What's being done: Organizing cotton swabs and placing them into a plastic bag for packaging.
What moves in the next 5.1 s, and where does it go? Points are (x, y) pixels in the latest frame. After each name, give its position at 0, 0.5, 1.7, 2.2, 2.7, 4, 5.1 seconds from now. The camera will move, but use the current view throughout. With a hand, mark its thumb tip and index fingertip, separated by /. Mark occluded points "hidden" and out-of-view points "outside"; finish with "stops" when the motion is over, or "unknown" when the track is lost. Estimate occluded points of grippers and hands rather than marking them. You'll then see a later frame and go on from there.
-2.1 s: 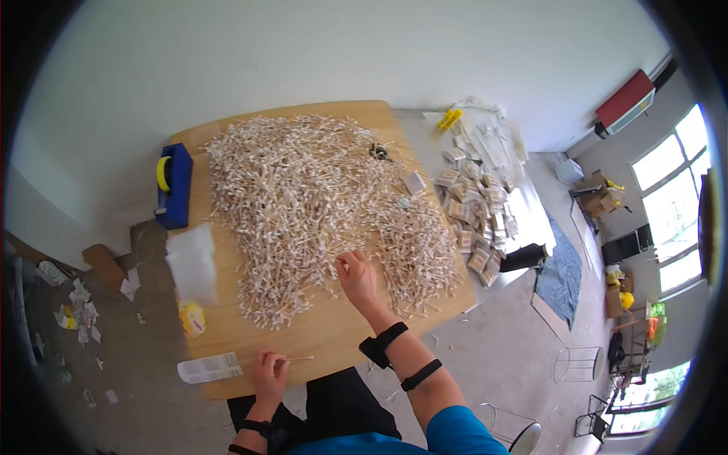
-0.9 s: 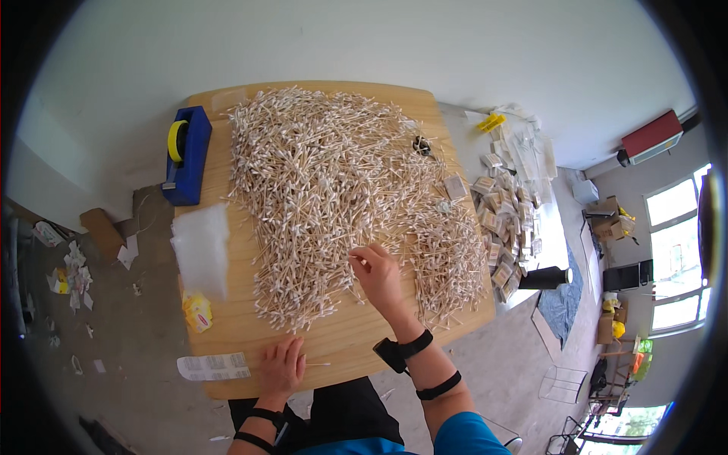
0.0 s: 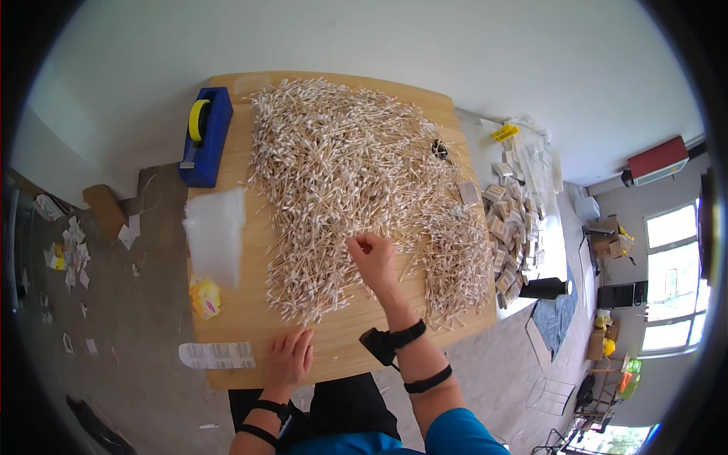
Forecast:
left hand: (309, 349)/(309, 332) (307, 346)/(308, 330) (311, 343)/(311, 328) (327, 335)/(326, 320) (329, 341)/(328, 329) (316, 348)/(316, 333) (315, 348)/(316, 333)
right hand: (352, 240)/(354, 243) (305, 206)/(351, 162) (337, 249)/(323, 228) (321, 276)/(309, 255) (332, 250)/(330, 246) (360, 272)/(351, 260) (342, 270)/(344, 265)

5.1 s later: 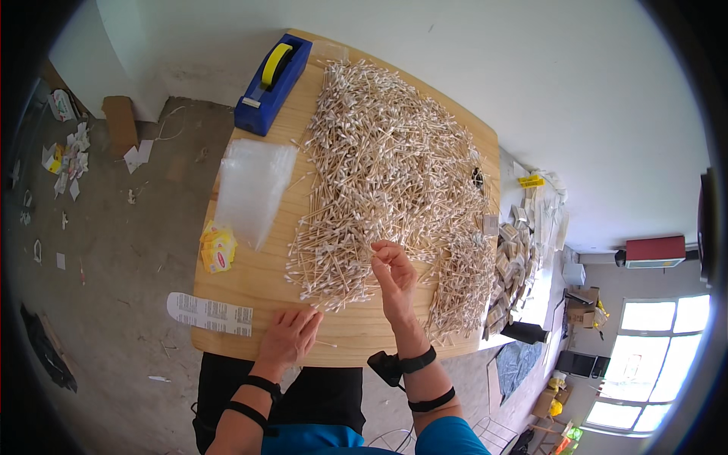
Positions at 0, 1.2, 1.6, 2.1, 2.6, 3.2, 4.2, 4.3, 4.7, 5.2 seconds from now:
left hand: (311, 332)/(318, 316) (322, 332)/(325, 314) (331, 323)/(327, 310) (326, 316)/(323, 304) (297, 381)/(290, 354) (282, 376)/(281, 371) (278, 394)/(285, 399) (276, 396)/(282, 402) (271, 398)/(282, 394) (293, 374)/(297, 365)
right hand: (372, 262)/(375, 257) (363, 273)/(367, 269) (342, 324)/(342, 326) (348, 354)/(348, 356) (298, 374)/(298, 370) (294, 369)/(292, 367) (288, 402)/(275, 393) (289, 405)/(275, 393) (285, 413)/(269, 399) (344, 380)/(332, 371)

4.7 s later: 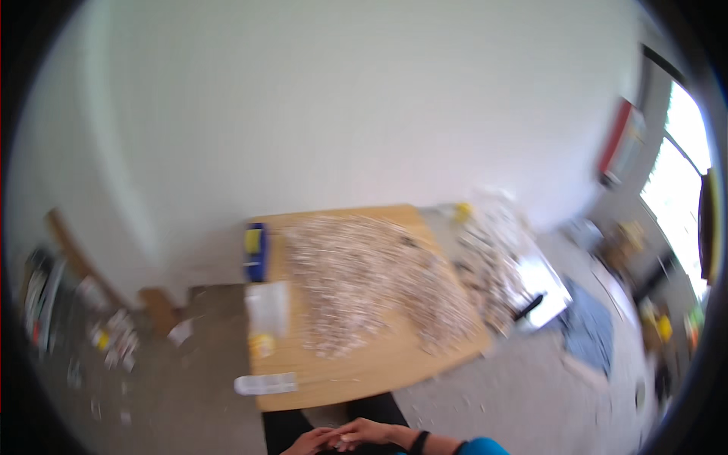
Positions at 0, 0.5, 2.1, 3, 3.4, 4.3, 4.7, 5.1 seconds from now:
left hand: (331, 434)/(341, 434) (349, 423)/(352, 420) (418, 401)/(427, 391) (350, 441)/(359, 428) (322, 453)/(319, 435) outside/(323, 438) (324, 449)/(320, 437) (267, 346)/(263, 344)
right hand: (342, 438)/(330, 437) (392, 417)/(382, 416) (534, 354)/(535, 348) (391, 434)/(388, 431) (405, 442)/(406, 434) (359, 357)/(356, 352) (353, 360)/(351, 355) (348, 382)/(355, 380)

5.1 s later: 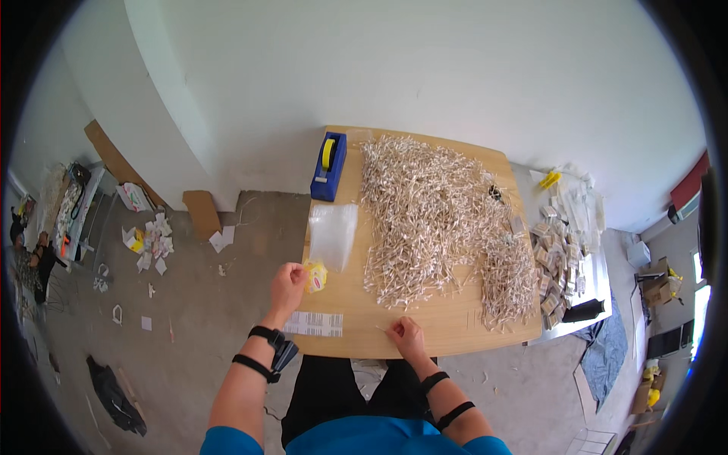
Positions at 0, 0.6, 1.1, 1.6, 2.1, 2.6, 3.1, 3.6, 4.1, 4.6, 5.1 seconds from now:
small clear plastic bag: hidden hidden (328, 248) (325, 248) (323, 246) (330, 245) (327, 286) hidden hidden hidden hidden
left hand: (310, 276)/(305, 273) (319, 252)/(311, 250) (312, 246)/(306, 244) (308, 241)/(304, 238) (309, 238)/(307, 234) (312, 235)/(312, 234) (301, 287)/(307, 287) (291, 341)/(300, 334) (290, 353)/(293, 347) (324, 365)/(313, 358) (322, 370)/(319, 366)
right hand: (388, 330)/(396, 329) (387, 335)/(394, 333) (387, 334)/(394, 332) (387, 334)/(394, 331) (386, 333)/(393, 331) (388, 333)/(394, 331) (390, 331)/(397, 331) (349, 329)/(349, 325) (328, 356)/(329, 360) stops

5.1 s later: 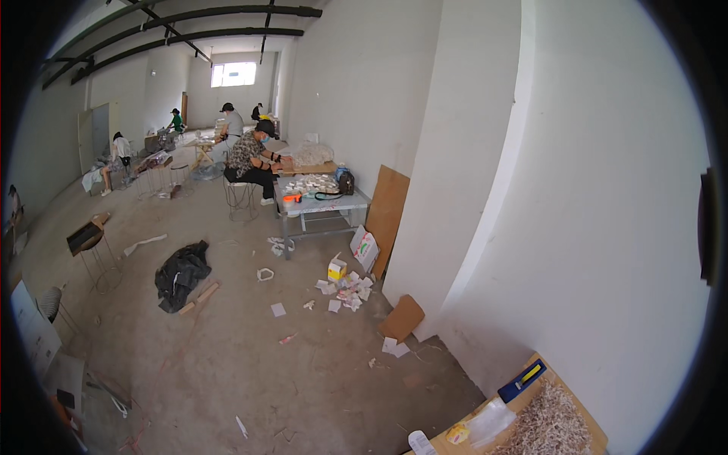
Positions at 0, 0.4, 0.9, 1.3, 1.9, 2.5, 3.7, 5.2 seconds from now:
small clear plastic bag: hidden hidden hidden hidden outside (398, 420) (409, 426) (403, 438)
left hand: outside outside outside outside outside (393, 423)/(389, 423) (405, 447)/(405, 435) (393, 436)/(390, 438)
right hand: outside outside outside outside outside outside (413, 435)/(420, 429) outside

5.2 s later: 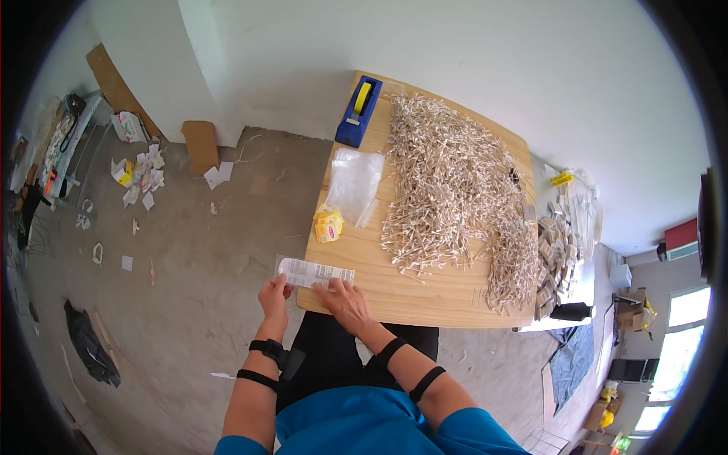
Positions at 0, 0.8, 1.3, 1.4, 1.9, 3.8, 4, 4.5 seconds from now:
left hand: (283, 275)/(285, 277) (337, 322)/(343, 309) outside outside outside (376, 302)/(374, 293) (376, 303)/(375, 294) (388, 301)/(382, 289)
right hand: (329, 302)/(320, 285) (382, 322)/(381, 317) (397, 345)/(398, 335) (391, 341)/(394, 335) (387, 342)/(391, 340) (427, 277)/(431, 269) (422, 276)/(427, 272) (407, 304)/(412, 299)

